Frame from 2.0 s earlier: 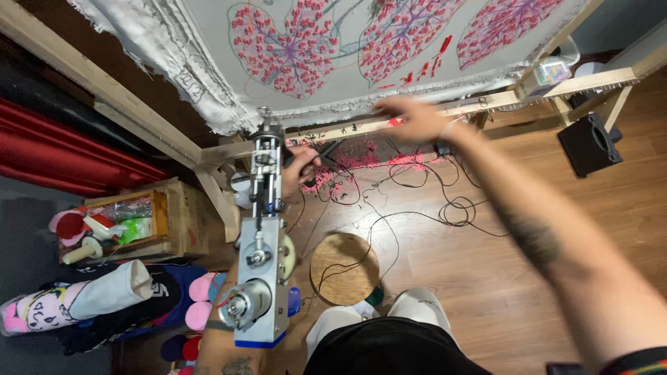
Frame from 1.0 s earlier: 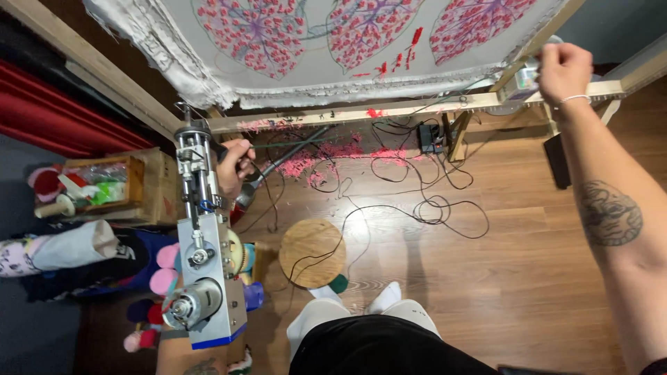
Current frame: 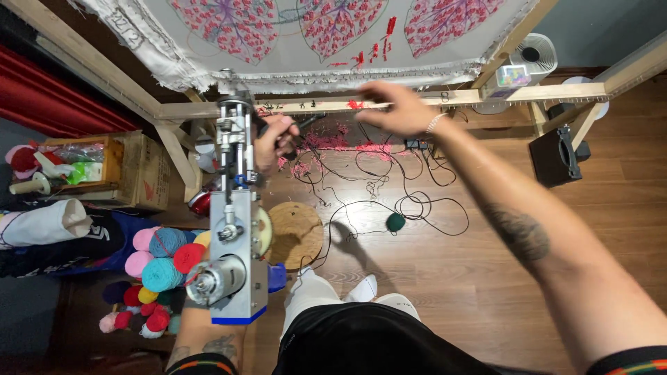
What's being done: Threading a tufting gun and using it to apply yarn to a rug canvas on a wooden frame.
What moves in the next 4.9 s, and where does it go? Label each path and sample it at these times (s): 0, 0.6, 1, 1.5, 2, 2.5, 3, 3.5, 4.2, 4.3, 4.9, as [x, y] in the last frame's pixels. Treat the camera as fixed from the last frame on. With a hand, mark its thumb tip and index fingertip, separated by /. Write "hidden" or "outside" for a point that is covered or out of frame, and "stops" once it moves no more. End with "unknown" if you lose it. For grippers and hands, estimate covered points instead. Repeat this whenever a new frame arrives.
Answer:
silver and blue tufting gun: [235, 224] [174, 197] [149, 182] [204, 145] [244, 117] [249, 110] [235, 116] [242, 122] [302, 128] [305, 132] [297, 131]
dark green yarn ball: [395, 222] [410, 226] [419, 218] stops
dark green yarn strand: [313, 127] [359, 75] [368, 73] [278, 49] [282, 28] [330, 1] [435, 37] [356, 16] [277, 2] [282, 9] [358, 34]
left hand: [288, 120]/[292, 134] [238, 109]/[238, 127] [213, 93]/[216, 110] [261, 49]/[258, 70] [279, 17]/[279, 35] [271, 11]/[268, 35] [256, 23]/[260, 33] [256, 29]/[262, 21] [267, 38]/[279, 33] [276, 43]/[282, 45] [275, 50]/[283, 46]
right hand: [360, 118]/[358, 90] [402, 57]/[396, 61] [388, 74]/[397, 58] [295, 42]/[294, 54] [288, 25]/[280, 19] outside outside [352, 1]/[350, 3] outside outside [371, 37]/[368, 31]

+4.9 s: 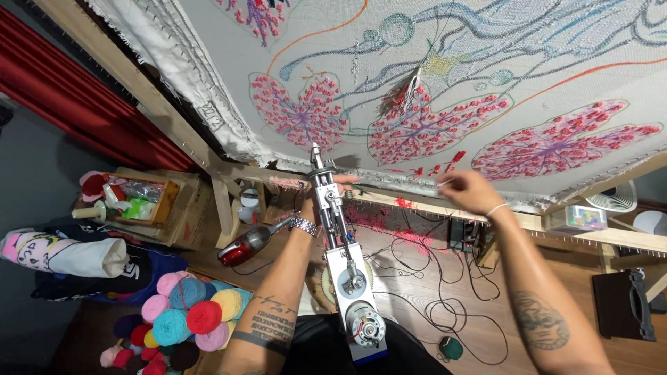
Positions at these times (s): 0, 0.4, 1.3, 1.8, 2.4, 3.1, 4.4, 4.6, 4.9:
silver and blue tufting gun: [345, 266] [351, 269] [353, 273] [357, 271] [359, 273] [365, 280] [375, 271] stops
dark green yarn strand: [427, 183] [354, 190] [362, 199] [358, 220] [352, 209] [351, 194] [386, 204] stops
wire threader with yarn tassel: [403, 94] [403, 94] [403, 94] [403, 94] [403, 94] [403, 94] [431, 79] [408, 110] [344, 179]
left hand: [343, 187]/[352, 179] [334, 173]/[361, 182] [353, 191]/[359, 190] [347, 195]/[356, 194] [344, 190]/[360, 196] [352, 196]/[361, 193] [367, 185]/[390, 185] [372, 185]/[392, 183] [372, 179]/[384, 176]
right hand: [440, 191]/[438, 182] [360, 197]/[348, 182] [369, 203]/[367, 207] [368, 219]/[361, 225] [359, 212]/[364, 200] [365, 209]/[358, 194] [455, 23]/[460, 21] [377, 138]/[376, 132] [365, 165]/[359, 159]

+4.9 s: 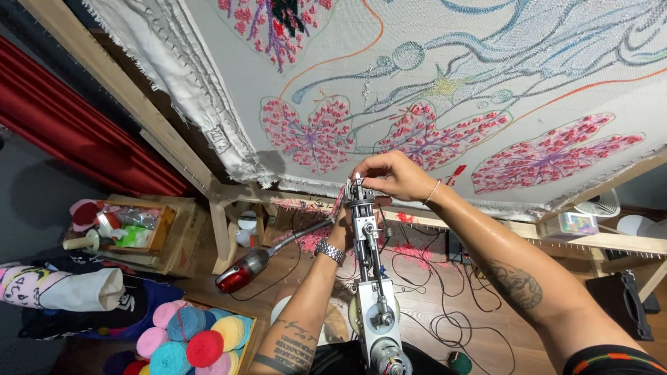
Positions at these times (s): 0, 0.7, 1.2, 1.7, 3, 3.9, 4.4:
silver and blue tufting gun: [374, 292] [374, 290] [371, 289] [369, 287] [364, 289] stops
dark green yarn strand: [384, 221] [383, 221] [380, 221] [376, 219] [368, 195] [355, 186] [341, 184]
wire threader with yarn tassel: [342, 198] [358, 175] [356, 162] [347, 174] [323, 187] [317, 190] [321, 195]
left hand: [367, 196]/[378, 192] [368, 199]/[385, 199] [361, 195]/[381, 199] [348, 193]/[374, 197] [358, 203]/[368, 199] [346, 201]/[355, 199] [351, 205]/[354, 201]
right hand: [362, 184]/[356, 178] [365, 180]/[360, 176] [366, 189]/[356, 186] [368, 185]/[360, 178] [382, 194]/[383, 189] [363, 187]/[364, 182] [346, 191]/[342, 180]

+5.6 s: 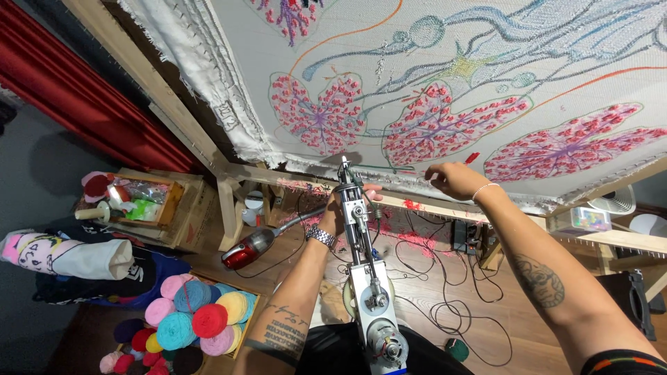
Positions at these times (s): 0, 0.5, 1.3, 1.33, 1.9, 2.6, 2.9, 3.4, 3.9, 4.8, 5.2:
silver and blue tufting gun: [369, 276] [374, 277] [370, 278] [370, 279] [363, 275] [343, 255] [361, 227] [389, 200] [443, 210] [500, 212] [536, 219]
dark green yarn strand: [391, 168] [389, 196] [411, 182] [414, 185] [371, 218] [347, 197] [340, 163] [334, 136] [386, 133] [409, 175] [380, 146]
wire threader with yarn tassel: [429, 175] [399, 199] [446, 178] [448, 178] [466, 169] [457, 142] [455, 168] stops
left hand: [373, 194]/[378, 190] [380, 194]/[378, 171] [360, 192]/[369, 199] [358, 191]/[368, 198] [347, 186]/[360, 196] [315, 182]/[328, 185] [317, 172]/[320, 167] [333, 170]/[333, 174] [379, 174]/[381, 174] [426, 197]/[429, 202] [403, 221]/[415, 215]
right hand: [430, 184]/[426, 180] [399, 201]/[395, 204] [433, 185]/[429, 189] [438, 183]/[433, 188] [479, 117]/[476, 122] [471, 120]/[479, 122] [420, 210]/[417, 202] [403, 253]/[397, 235] [457, 263]/[468, 254] [511, 271]/[522, 268] [545, 286]/[548, 282]

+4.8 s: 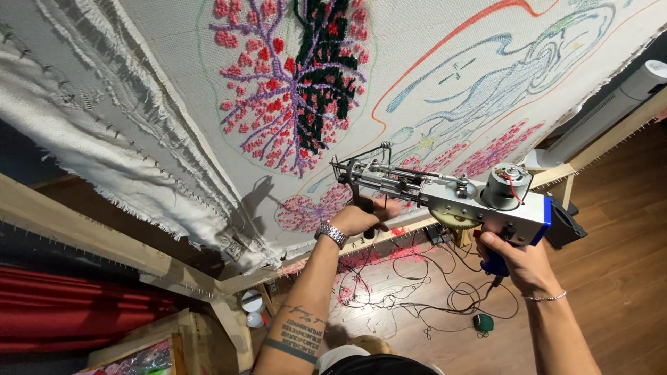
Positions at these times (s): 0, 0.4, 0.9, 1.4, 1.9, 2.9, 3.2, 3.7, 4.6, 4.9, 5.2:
silver and blue tufting gun: [453, 198] [478, 193] [491, 193] [485, 199] [486, 198] [438, 176] [443, 178] [481, 152] [481, 127] [465, 118] [431, 110]
dark green yarn strand: [373, 200] [335, 188] [359, 229] [351, 231] [346, 230] [368, 240] [364, 229] [395, 174] [385, 155] [379, 150] [358, 150]
left hand: [397, 211]/[398, 213] [388, 238]/[390, 227] [359, 267]/[350, 257] [345, 272]/[328, 268] [340, 273]/[329, 261] [381, 174]/[375, 190] [373, 163]/[367, 185] [391, 139]/[371, 166] [387, 112]/[375, 133] [377, 105]/[362, 132] [362, 85]/[354, 103]
right hand: [484, 235]/[486, 228] [510, 235]/[507, 229] [526, 240]/[517, 235] [519, 244]/[511, 236] [521, 244]/[511, 239] [486, 219]/[485, 202] [463, 234]/[464, 227] [489, 218]/[489, 206] [491, 199]/[488, 182] [469, 189]/[467, 174] [432, 186]/[433, 171]

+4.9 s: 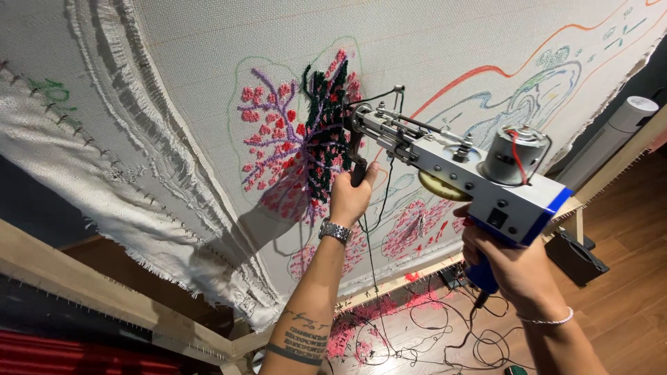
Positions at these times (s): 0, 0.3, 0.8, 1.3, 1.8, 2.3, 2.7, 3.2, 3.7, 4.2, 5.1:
silver and blue tufting gun: [453, 169] [423, 165] [424, 169] [419, 174] [423, 177] [419, 178] [416, 181] [417, 181] [416, 182] [409, 181] [407, 179]
dark green yarn strand: [384, 203] [365, 205] [369, 209] [347, 225] [350, 223] [382, 211] [372, 210] [374, 212] [381, 211] [371, 210] [377, 214]
left hand: [378, 165]/[368, 189] [362, 151]/[357, 165] [363, 154]/[346, 150] [356, 158]/[346, 158] [357, 158]/[337, 176] [350, 156]/[338, 170] [345, 156]/[333, 160] [343, 155]/[332, 173] [342, 155]/[333, 172] [339, 152]/[329, 155] [336, 153]/[328, 146]
right hand: [467, 230]/[463, 217] [434, 231]/[433, 217] [430, 231]/[430, 219] [427, 231]/[424, 217] [430, 234]/[425, 221] [424, 233]/[417, 222] [419, 240]/[415, 229] [416, 237]/[410, 223] stops

